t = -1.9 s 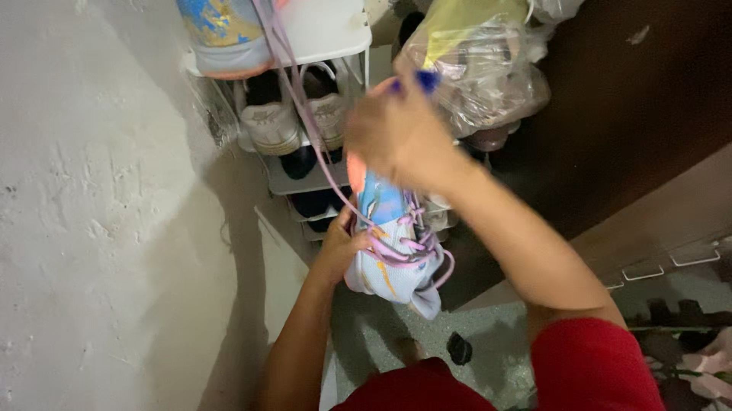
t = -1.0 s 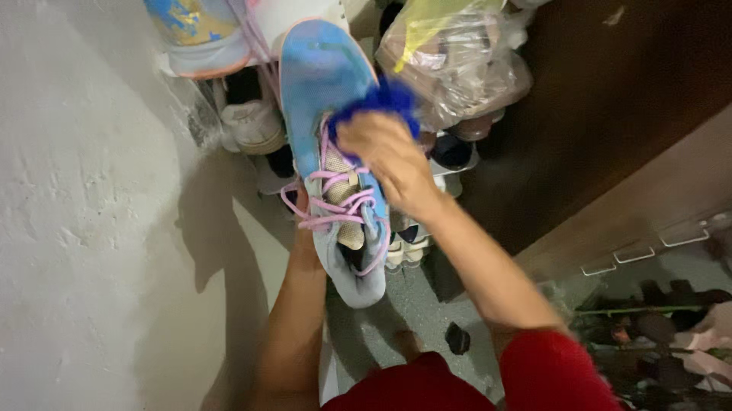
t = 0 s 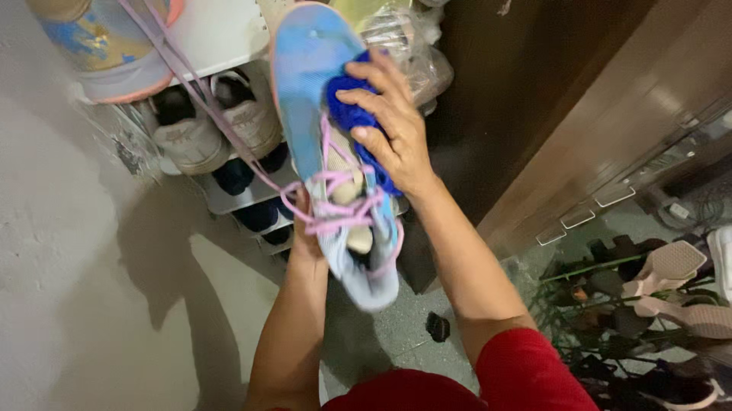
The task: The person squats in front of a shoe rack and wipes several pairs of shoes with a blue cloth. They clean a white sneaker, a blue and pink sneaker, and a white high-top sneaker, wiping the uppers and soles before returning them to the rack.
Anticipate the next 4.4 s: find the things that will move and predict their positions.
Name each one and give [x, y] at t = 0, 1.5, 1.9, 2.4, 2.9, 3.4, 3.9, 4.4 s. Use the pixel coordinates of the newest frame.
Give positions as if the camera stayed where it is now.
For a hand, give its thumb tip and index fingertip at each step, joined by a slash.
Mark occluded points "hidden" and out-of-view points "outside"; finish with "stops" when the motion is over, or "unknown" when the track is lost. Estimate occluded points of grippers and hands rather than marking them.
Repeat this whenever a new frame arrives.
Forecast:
blue sneaker with pink laces: [336, 154] [301, 133] [319, 139] [316, 148] [349, 153] [385, 165] [422, 200] [408, 186]
blue cloth: [355, 108] [382, 237] [391, 199] [446, 199] [434, 229] [473, 167] [452, 107] [474, 183]
left hand: [325, 186]/[333, 157] [281, 157]/[306, 133] [328, 174]/[319, 152] [277, 158]/[310, 126] [332, 177]/[351, 153] [380, 215]/[362, 154] [413, 239]/[397, 176] [399, 228]/[387, 176]
right hand: [363, 136]/[355, 105] [392, 222]/[397, 194] [360, 226]/[351, 203] [427, 214]/[425, 200] [436, 170]/[427, 159] [483, 157]/[485, 131] [449, 91]/[440, 75] [471, 180]/[459, 174]

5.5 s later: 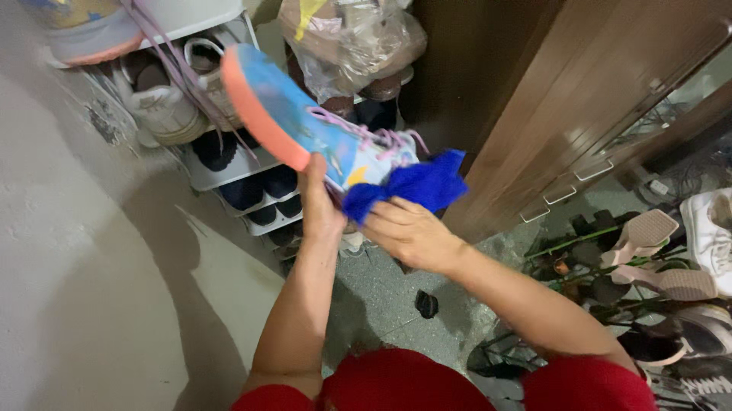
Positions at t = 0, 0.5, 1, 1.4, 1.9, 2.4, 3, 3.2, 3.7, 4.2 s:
blue sneaker with pink laces: [320, 135] [329, 143] [308, 148] [298, 147] [244, 40] outside outside outside stops
blue sneaker with pink laces: [86, 29] [86, 29] [86, 29] [86, 29] [86, 29] [86, 29] outside outside outside [242, 31]
blue cloth: [409, 188] [382, 214] [429, 198] [411, 212] [372, 152] [237, 4] [202, 36] [244, 89] [311, 154] [348, 126]
left hand: [317, 161]/[320, 139] [334, 162]/[299, 147] [289, 158]/[288, 139] [273, 163]/[290, 136] [175, 27]/[233, 4] outside outside outside outside [235, 149]/[147, 117]
right hand: [389, 240]/[368, 227] [376, 232]/[360, 213] [426, 217]/[415, 207] [421, 195]/[426, 175] [319, 111]/[331, 34] outside outside [160, 30]/[162, 8] [260, 117]/[261, 105] [356, 25]/[323, 11]

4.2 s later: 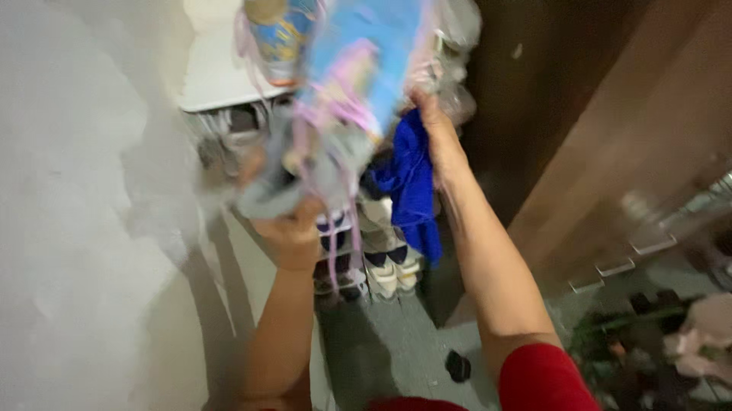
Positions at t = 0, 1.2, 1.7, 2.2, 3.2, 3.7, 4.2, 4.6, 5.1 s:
blue sneaker with pink laces: [343, 103] [447, 200] [459, 200] [456, 244] [412, 242] [416, 250] [402, 250] [400, 246] [379, 232]
blue cloth: [412, 183] [462, 255] [467, 258] [472, 285] [466, 205] [393, 232] [493, 230] [436, 256] [436, 241]
left hand: [320, 193]/[262, 160] [389, 214]/[391, 209] [392, 234]/[391, 220] [373, 247]/[417, 250] [392, 260]/[404, 245] [375, 275]/[388, 258] [360, 258]/[379, 241] [353, 257]/[368, 242] [336, 251]/[353, 229]
right hand: [433, 104]/[406, 88] [465, 228]/[479, 209] [484, 225]/[499, 203] [480, 256]/[492, 227] [467, 231]/[475, 209] [392, 248]/[387, 232] [483, 220]/[488, 205] [440, 266]/[434, 245] [440, 257]/[432, 242]

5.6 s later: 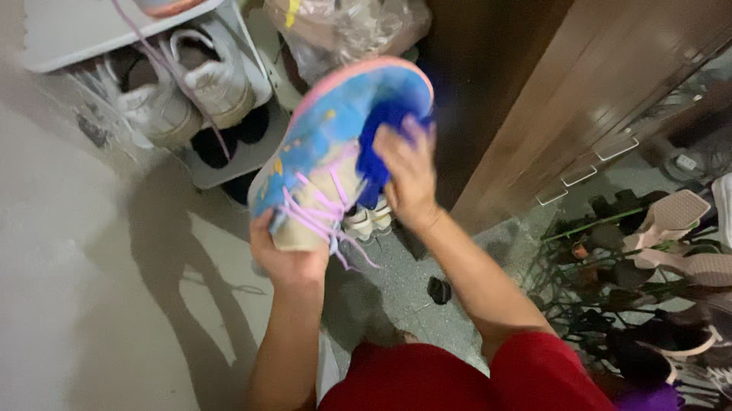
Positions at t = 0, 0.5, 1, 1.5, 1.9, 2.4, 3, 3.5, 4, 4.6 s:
blue sneaker with pink laces: [332, 154] [329, 118] [351, 123] [316, 103] [288, 95] [396, 153] [358, 169] [384, 219] [369, 197] [403, 209]
blue cloth: [383, 143] [378, 95] [362, 106] [354, 106] [402, 157] [405, 155] [410, 152] [337, 181] [407, 189] [348, 213]
left hand: [264, 213]/[281, 177] [273, 193]/[298, 161] [273, 188]/[309, 153] [273, 176]/[298, 143] [268, 153]/[291, 119] [322, 174]/[354, 154] [360, 215]/[362, 189] [374, 222]/[378, 204] [373, 222]/[371, 193] [386, 236]/[391, 222]
right hand: [382, 163]/[375, 139] [354, 150]/[355, 111] [348, 167]/[347, 142] [361, 166]/[354, 127] [405, 179]/[407, 152] [415, 159]/[412, 152] [422, 190]/[424, 161] [340, 192]/[335, 171] [412, 220]/[406, 190] [342, 214]/[348, 201]

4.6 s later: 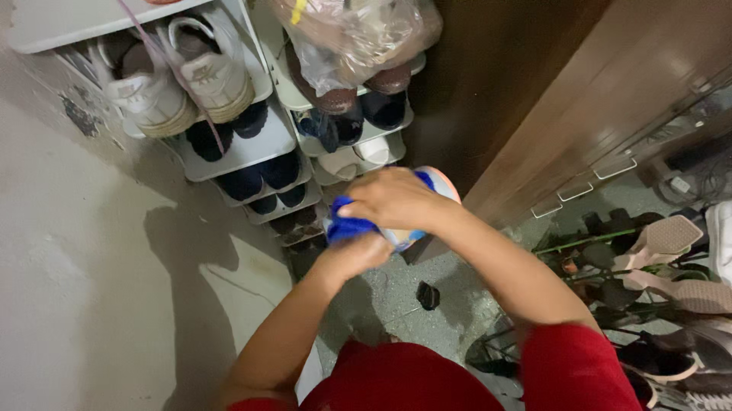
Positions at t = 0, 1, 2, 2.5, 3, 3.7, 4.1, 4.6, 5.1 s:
blue sneaker with pink laces: [406, 217] [408, 224] [382, 228] [371, 223] [322, 150] [353, 134] [345, 141] [361, 133] [350, 124]
blue cloth: [352, 219] [387, 201] [381, 197] [374, 193] [375, 144] [482, 79] [446, 124] [399, 48] [377, 201]
left hand: [388, 243]/[393, 230] [385, 241]/[393, 229] [380, 238]/[385, 225] [376, 212]/[372, 189] [286, 161]/[295, 146] [271, 166]/[295, 144] [267, 167]/[292, 145] [320, 167]/[350, 150] [302, 161]/[324, 150]
right hand: [346, 220]/[352, 207] [387, 203]/[381, 193] [372, 197]/[366, 180] [384, 204]/[364, 191] [376, 181]/[354, 158] [441, 99]/[445, 78] [442, 120]/[452, 86] [415, 43]/[431, 5] [385, 226]/[376, 225]

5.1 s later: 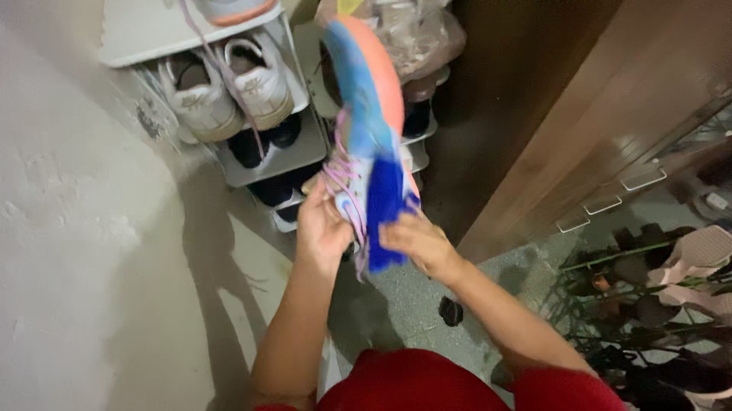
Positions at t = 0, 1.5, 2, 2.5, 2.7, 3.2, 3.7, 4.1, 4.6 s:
blue sneaker with pink laces: [238, 10] [238, 10] [238, 10] [238, 10] [238, 10] [238, 10] [238, 10] [238, 10] outside
blue sneaker with pink laces: [366, 143] [61, 16] outside outside outside outside outside outside outside
blue cloth: [389, 215] [295, 202] [295, 192] [279, 169] [189, 116] [100, 71] [80, 44] outside outside
left hand: [320, 176]/[341, 166] [16, 9]/[27, 6] unknown
right hand: [397, 239]/[388, 238] [281, 195]/[277, 156] [286, 176]/[283, 153] [266, 150]/[264, 128] [171, 100]/[167, 45] outside outside outside outside

